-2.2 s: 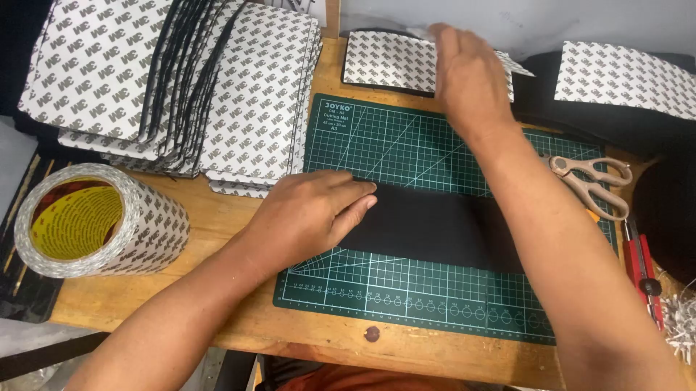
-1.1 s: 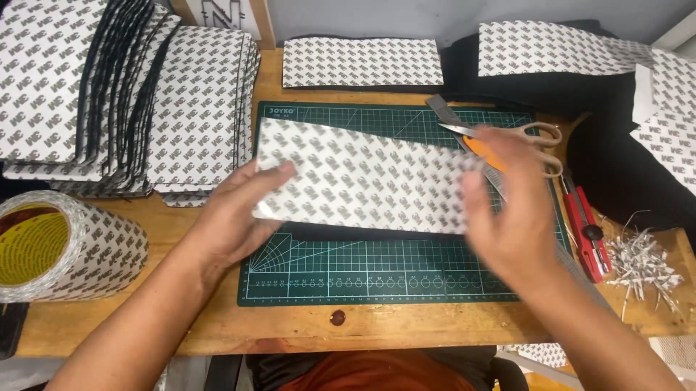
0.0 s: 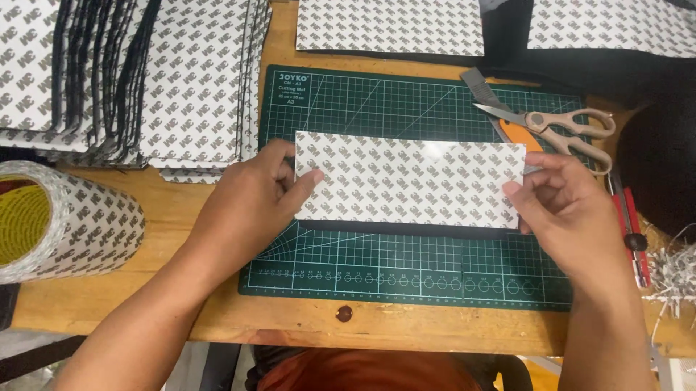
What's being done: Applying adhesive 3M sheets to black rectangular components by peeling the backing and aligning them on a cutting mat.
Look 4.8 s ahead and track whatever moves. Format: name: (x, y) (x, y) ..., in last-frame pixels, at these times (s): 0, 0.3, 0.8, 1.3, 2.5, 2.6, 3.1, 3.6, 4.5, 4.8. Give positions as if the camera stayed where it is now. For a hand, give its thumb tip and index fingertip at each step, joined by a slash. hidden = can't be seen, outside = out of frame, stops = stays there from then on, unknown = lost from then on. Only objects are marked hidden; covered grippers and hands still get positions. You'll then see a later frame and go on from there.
white 3M adhesive sheet: (409, 180) (407, 186) (403, 190) (403, 192) (401, 194) (400, 194) (401, 195) (402, 194) (409, 190) (407, 176)
left hand: (317, 178)/(297, 167) (319, 184)/(290, 186) (319, 182)/(291, 185) (319, 187)/(295, 178) (321, 188)/(295, 188) (321, 187)/(295, 190) (322, 190)/(298, 183) (320, 190)/(296, 183) (325, 178)/(304, 143) (358, 199)/(360, 171)
right hand: (511, 185)/(523, 165) (505, 193)/(519, 160) (501, 198)/(510, 163) (498, 202)/(510, 164) (495, 207)/(505, 167) (495, 206)/(505, 167) (494, 206)/(499, 169) (495, 207)/(508, 165) (511, 192)/(520, 160) (520, 179)/(526, 157)

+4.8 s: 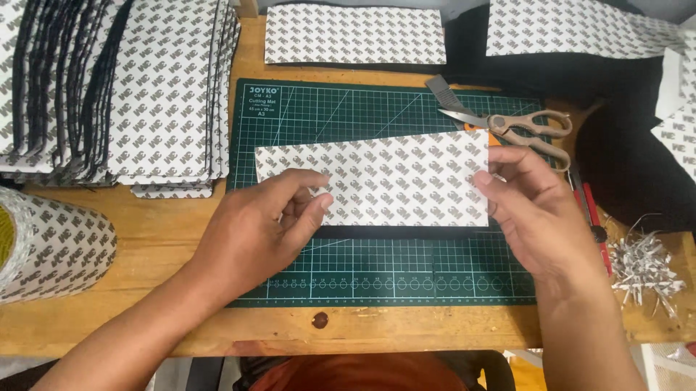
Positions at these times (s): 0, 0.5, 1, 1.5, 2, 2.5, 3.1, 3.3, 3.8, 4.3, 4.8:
white 3M adhesive sheet: (375, 181) (390, 97) (355, 114) (360, 114) (371, 129) (423, 138) (468, 112) (469, 113) (470, 109) (455, 113) (460, 105)
left hand: (324, 207)/(325, 180) (394, 217)/(389, 180) (377, 221)/(374, 204) (371, 212)/(376, 197) (355, 214)/(356, 204) (359, 213)/(371, 192) (378, 229)/(385, 213) (378, 228)/(383, 211) (369, 212)/(376, 211) (362, 204)/(364, 205) (349, 191)/(354, 187)
right hand: (480, 180)/(485, 159) (422, 175)/(431, 159) (393, 213)/(384, 193) (394, 215)/(381, 190) (419, 209)/(415, 146) (459, 159)/(516, 91) (470, 160)/(500, 122) (470, 158)/(500, 123) (467, 161)/(497, 127) (462, 160)/(476, 127) (459, 158)/(479, 123)

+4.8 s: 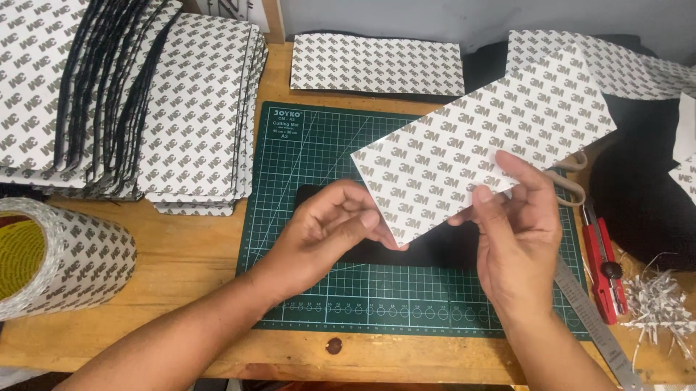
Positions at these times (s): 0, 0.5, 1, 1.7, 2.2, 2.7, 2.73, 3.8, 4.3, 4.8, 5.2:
white 3M adhesive sheet: (485, 144) (474, 151) (442, 156) (433, 169) (428, 165) (429, 165) (429, 165) (415, 162) (414, 162) (420, 168) (411, 192)
left hand: (373, 221)/(378, 218) (370, 212)/(372, 209) (371, 216)/(370, 218) (393, 245)/(395, 240) (392, 248)/(393, 244) (390, 244)/(394, 244) (391, 244)/(395, 243) (392, 248)/(398, 233) (392, 246)/(398, 233) (383, 252)/(388, 240) (373, 218)/(384, 187)
right hand: (481, 193)/(501, 160) (476, 194)/(494, 159) (457, 196)/(483, 147) (409, 253)/(416, 228) (401, 252)/(404, 231) (408, 249)/(404, 229) (408, 249)/(404, 229) (397, 256)/(400, 218) (413, 261)/(413, 212) (404, 250)/(406, 218) (398, 291)/(390, 257)

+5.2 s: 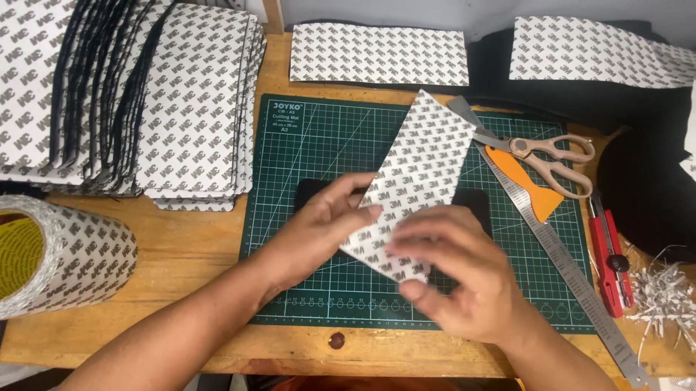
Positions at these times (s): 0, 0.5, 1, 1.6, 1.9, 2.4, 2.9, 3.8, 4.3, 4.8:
white 3M adhesive sheet: (413, 187) (478, 160) (514, 122) (384, 130) (382, 127) (395, 103) (438, 137) (407, 141) (412, 122) (422, 126)
left hand: (375, 214)/(386, 181) (327, 176)/(385, 164) (382, 202)/(383, 158) (388, 223)/(401, 186) (381, 213)/(393, 184) (372, 215)/(390, 185) (312, 188)/(367, 138) (370, 195)/(362, 159) (363, 187)/(375, 176) (378, 207)/(390, 197)
right hand: (401, 288)/(393, 254) outside/(570, 98) (527, 197)/(565, 172) (417, 220)/(402, 178) (413, 214)/(407, 186) (407, 228)/(416, 187) (506, 200)/(497, 152) (370, 243)/(386, 195) (401, 218)/(394, 189) (401, 224)/(404, 197)

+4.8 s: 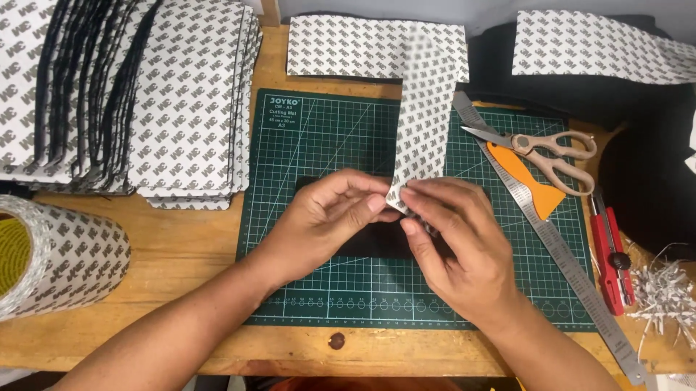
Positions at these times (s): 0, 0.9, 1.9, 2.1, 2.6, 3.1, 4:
left hand: (379, 205)/(391, 195) (388, 222)/(390, 206) (391, 227)/(399, 204) (387, 221)/(395, 203) (387, 216)/(393, 207) (384, 214)/(390, 208) (389, 218)/(391, 216)
right hand: (403, 223)/(406, 196) (399, 221)/(403, 195) (402, 220)/(404, 200) (400, 220)/(402, 200) (401, 221)/(403, 201) (401, 221)/(403, 199) (400, 223)/(399, 208)

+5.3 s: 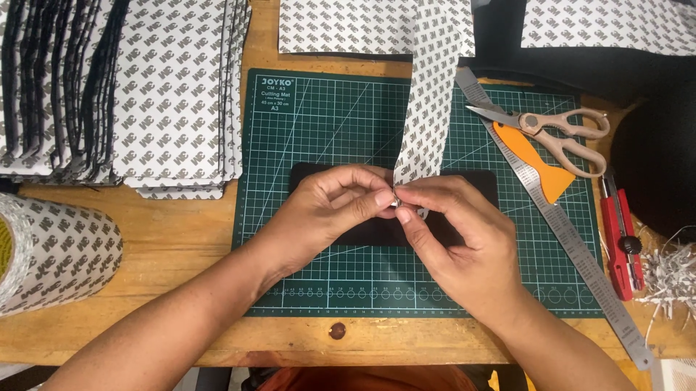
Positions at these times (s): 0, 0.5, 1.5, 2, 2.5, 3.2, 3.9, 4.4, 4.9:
white 3M adhesive sheet: (431, 100) (433, 98) (442, 104) (443, 108) (437, 108) (427, 104) (424, 105) (421, 105) (416, 106)
left hand: (386, 201)/(389, 196) (392, 217)/(394, 203) (392, 218)/(392, 206) (393, 217)/(388, 197) (387, 201)/(396, 186) (384, 201)/(393, 186) (386, 205)/(395, 188) (388, 206)/(394, 188) (393, 211)/(398, 194)
right hand: (400, 212)/(397, 192) (401, 212)/(402, 195) (408, 212)/(405, 191) (399, 217)/(405, 186) (394, 219)/(402, 190) (397, 215)/(397, 198) (403, 216)/(402, 199) (404, 214)/(401, 200) (405, 215)/(404, 208)

